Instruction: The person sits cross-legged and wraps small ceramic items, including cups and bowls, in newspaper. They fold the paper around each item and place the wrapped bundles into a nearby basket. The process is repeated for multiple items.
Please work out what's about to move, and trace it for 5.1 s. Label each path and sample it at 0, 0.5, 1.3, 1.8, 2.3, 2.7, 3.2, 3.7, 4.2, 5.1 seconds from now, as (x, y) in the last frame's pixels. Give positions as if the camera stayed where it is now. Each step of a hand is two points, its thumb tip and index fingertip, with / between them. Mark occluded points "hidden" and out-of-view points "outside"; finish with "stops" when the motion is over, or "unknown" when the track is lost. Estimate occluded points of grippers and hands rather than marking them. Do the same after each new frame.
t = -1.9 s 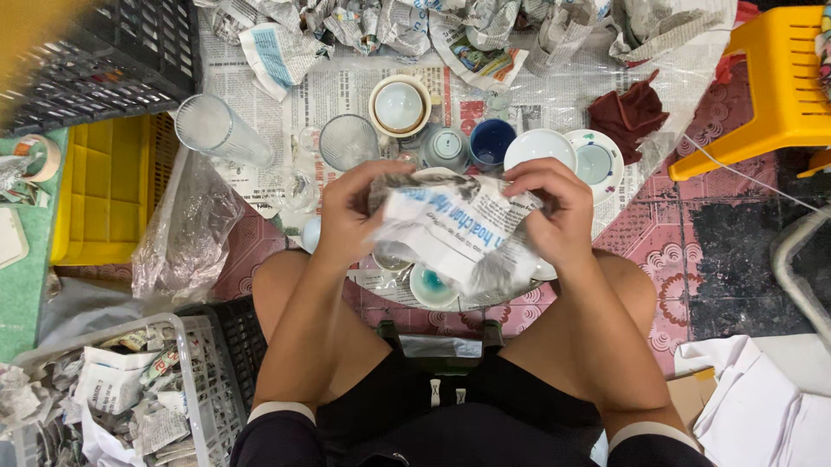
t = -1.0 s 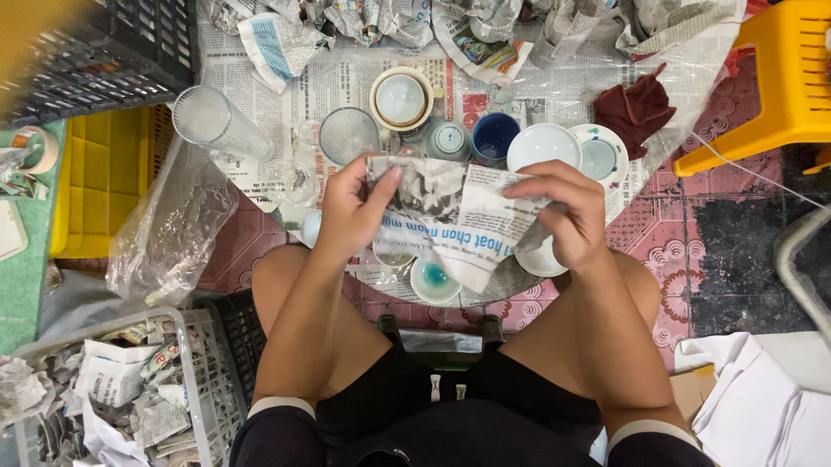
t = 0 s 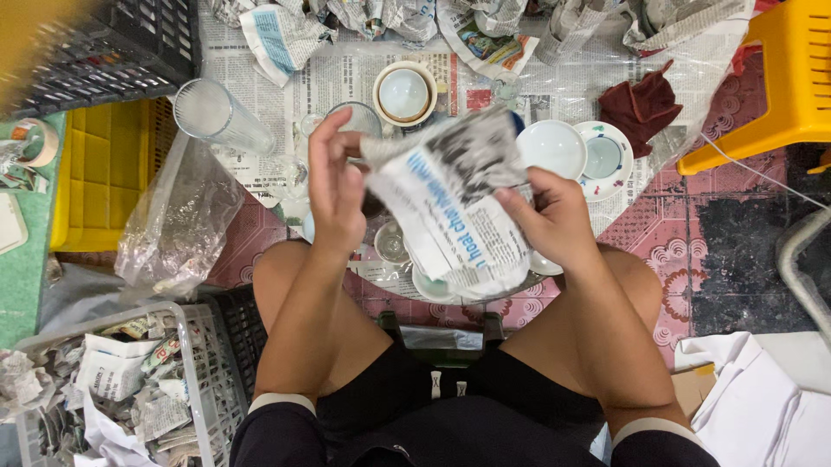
newspaper piece with blue headline: (452, 201) (456, 184) (465, 219) (467, 215) (482, 250) (466, 262) (469, 228) (463, 199) (466, 220) (460, 244)
left hand: (353, 169)/(347, 118) (428, 199)/(431, 185) (435, 219)/(433, 215) (438, 228)/(446, 187) (460, 228)/(454, 219) (466, 246)/(452, 237) (448, 214)/(448, 211) (436, 200)/(440, 185) (424, 206)/(432, 194) (457, 236)/(459, 223)
right hand: (498, 197)/(496, 189) (497, 190)/(499, 178) (531, 175)/(522, 160) (509, 193)/(507, 186) (517, 186)/(502, 187) (494, 200)/(484, 197) (527, 163)/(523, 173) (489, 197)/(483, 184) (498, 207)/(488, 188) (471, 239)/(469, 216)

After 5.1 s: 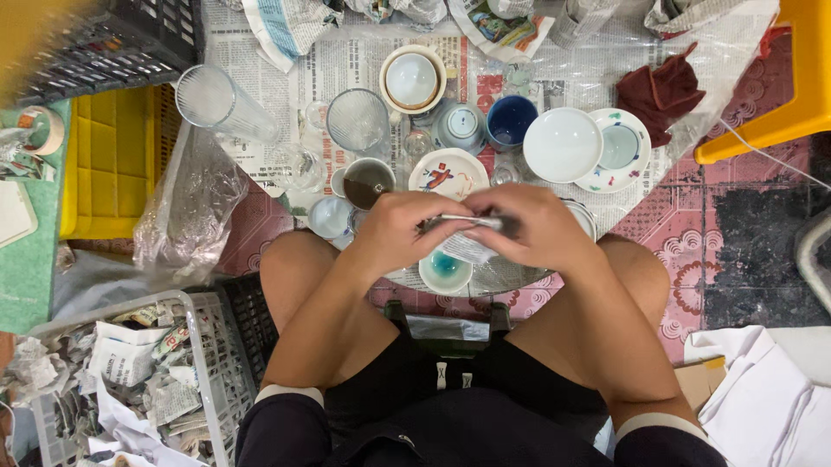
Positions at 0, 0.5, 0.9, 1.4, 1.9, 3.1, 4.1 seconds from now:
newspaper piece with blue headline: (465, 233) (461, 247) (466, 191) (469, 194) (467, 201) (476, 183) (472, 203)
left hand: (461, 225)/(464, 212) (442, 217)/(444, 210) (458, 196)/(460, 168) (456, 199)/(459, 178) (425, 201)/(448, 204) (456, 189)/(454, 173) (444, 201)/(456, 194)
right hand: (476, 229)/(474, 205) (472, 234)/(470, 227) (482, 188)/(482, 167) (491, 187)/(488, 173) (503, 187)/(483, 189) (478, 189)/(487, 160) (486, 202)/(476, 190)

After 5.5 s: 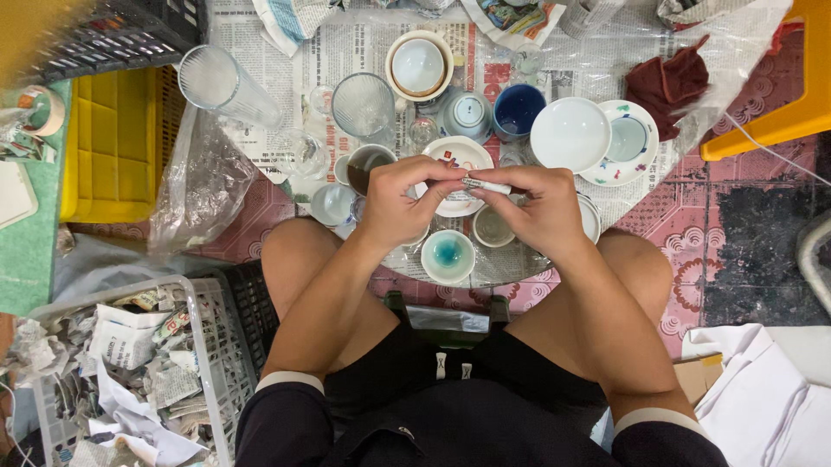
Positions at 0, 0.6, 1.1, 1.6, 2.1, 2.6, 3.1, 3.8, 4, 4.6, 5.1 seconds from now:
newspaper piece with blue headline: (478, 187) (440, 218) (264, 296) (179, 313) hidden hidden hidden hidden hidden hidden hidden
newspaper piece with colour photo and orange band: (513, 19) (513, 19) (513, 19) (513, 19) (513, 19) (513, 19) (513, 19) (513, 19) (513, 19) outside outside
left hand: (458, 185)/(460, 173) (429, 228)/(425, 212) (256, 306)/(250, 302) (187, 321)/(179, 317) (206, 297)/(212, 301) (246, 278)/(244, 251) (521, 183)/(564, 160) (491, 169)/(508, 143) (488, 171)/(507, 140) (485, 162)/(502, 132) (482, 160)/(496, 130)
right hand: (478, 192)/(475, 173) (457, 214)/(456, 203) (376, 305)/(365, 297) (302, 413)/(283, 410) (302, 409)/(287, 404) (363, 354)/(349, 349) (516, 273)/(519, 236) (542, 23)/(539, 18) outside outside outside

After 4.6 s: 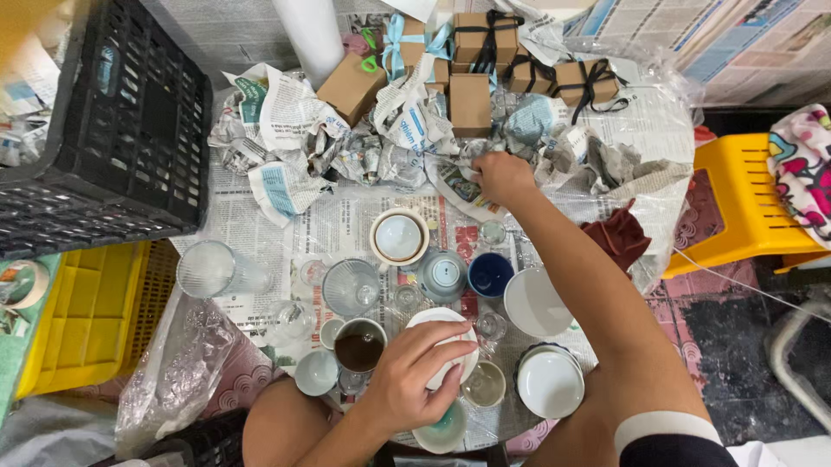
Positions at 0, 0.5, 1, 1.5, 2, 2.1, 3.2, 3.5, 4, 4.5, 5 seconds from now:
newspaper piece with colour photo and orange band: (467, 179) (466, 166) (435, 297) (404, 328) (452, 324) (477, 310) (442, 320) (437, 324) (415, 365) (468, 415) (444, 455)
small pale blue ceramic cup: hidden (471, 150) (456, 203) (437, 266) (415, 342) (394, 327) (288, 295) (288, 294) (287, 308) stops
left hand: (458, 365)/(468, 344) (455, 364)/(463, 342) (452, 400)/(448, 382) (443, 373)/(424, 331) (433, 385)/(384, 324) (416, 383)/(360, 316) (295, 329)/(255, 298) (298, 333)/(255, 296) (360, 389)/(342, 336) (423, 414)/(422, 391) (409, 425)/(410, 405)
right hand: (473, 177)/(477, 172) (477, 156)/(483, 146) (471, 296)/(480, 283) (435, 381)/(434, 376) (488, 345)/(500, 353) (508, 324)/(520, 334) (477, 321)/(489, 324) (474, 324)/(487, 327) (458, 365)/(465, 364) (531, 441)/(531, 397) outside/(485, 444)

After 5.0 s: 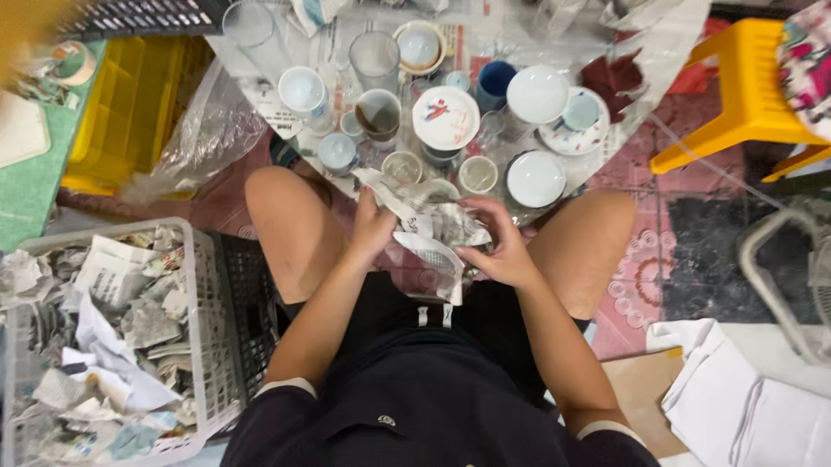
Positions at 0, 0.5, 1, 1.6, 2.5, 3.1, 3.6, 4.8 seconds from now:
newspaper piece with colour photo and orange band: (428, 227) (454, 253) (429, 223) (434, 239) (443, 252) (451, 241) (454, 230) (443, 273)
left hand: (402, 202)/(404, 185) (416, 240)/(422, 213) (398, 208)/(403, 203) (393, 202)/(394, 196) (408, 227)/(407, 218) (394, 212)/(406, 209) (406, 213)/(410, 208) (448, 247)/(447, 235)
right hand: (456, 250)/(467, 198) (496, 228)/(493, 216) (468, 252)/(473, 212) (488, 225)/(488, 211) (499, 215)/(497, 215) (510, 210)/(514, 226) (536, 197)/(535, 188) (467, 260)/(472, 233)

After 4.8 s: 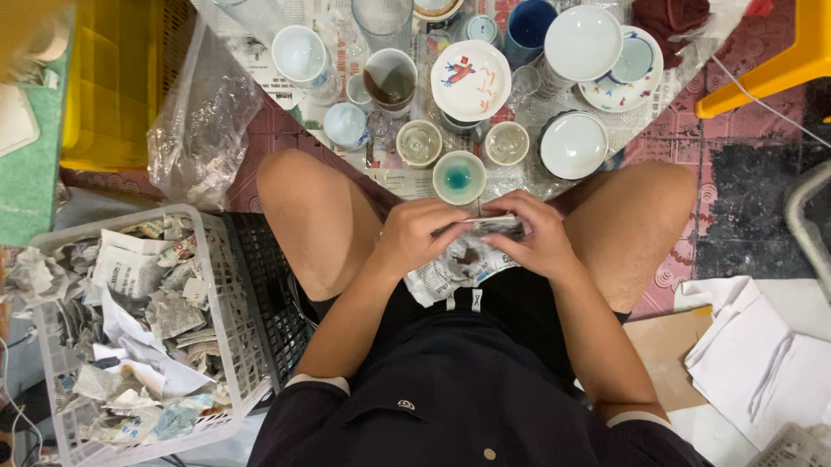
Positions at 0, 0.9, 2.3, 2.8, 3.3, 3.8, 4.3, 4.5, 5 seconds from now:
newspaper piece with colour photo and orange band: (464, 257) (477, 253) (484, 212) (489, 224) (482, 224) (467, 235) (487, 201) (485, 201) (485, 222)
left hand: (468, 229)/(466, 216) (457, 228)/(445, 211) (452, 198)/(451, 190) (431, 203)/(446, 200) (455, 204)/(459, 197) (460, 212)/(461, 198) (474, 210)/(473, 199) (464, 204)/(466, 195) (465, 219)/(471, 207)
right hand: (489, 240)/(494, 211) (523, 203)/(518, 198) (514, 198)/(514, 192) (515, 213)/(522, 188) (521, 213)/(509, 212) (476, 234)/(474, 210) (501, 202)/(502, 188) (506, 205)/(507, 191) (501, 211)/(503, 199)

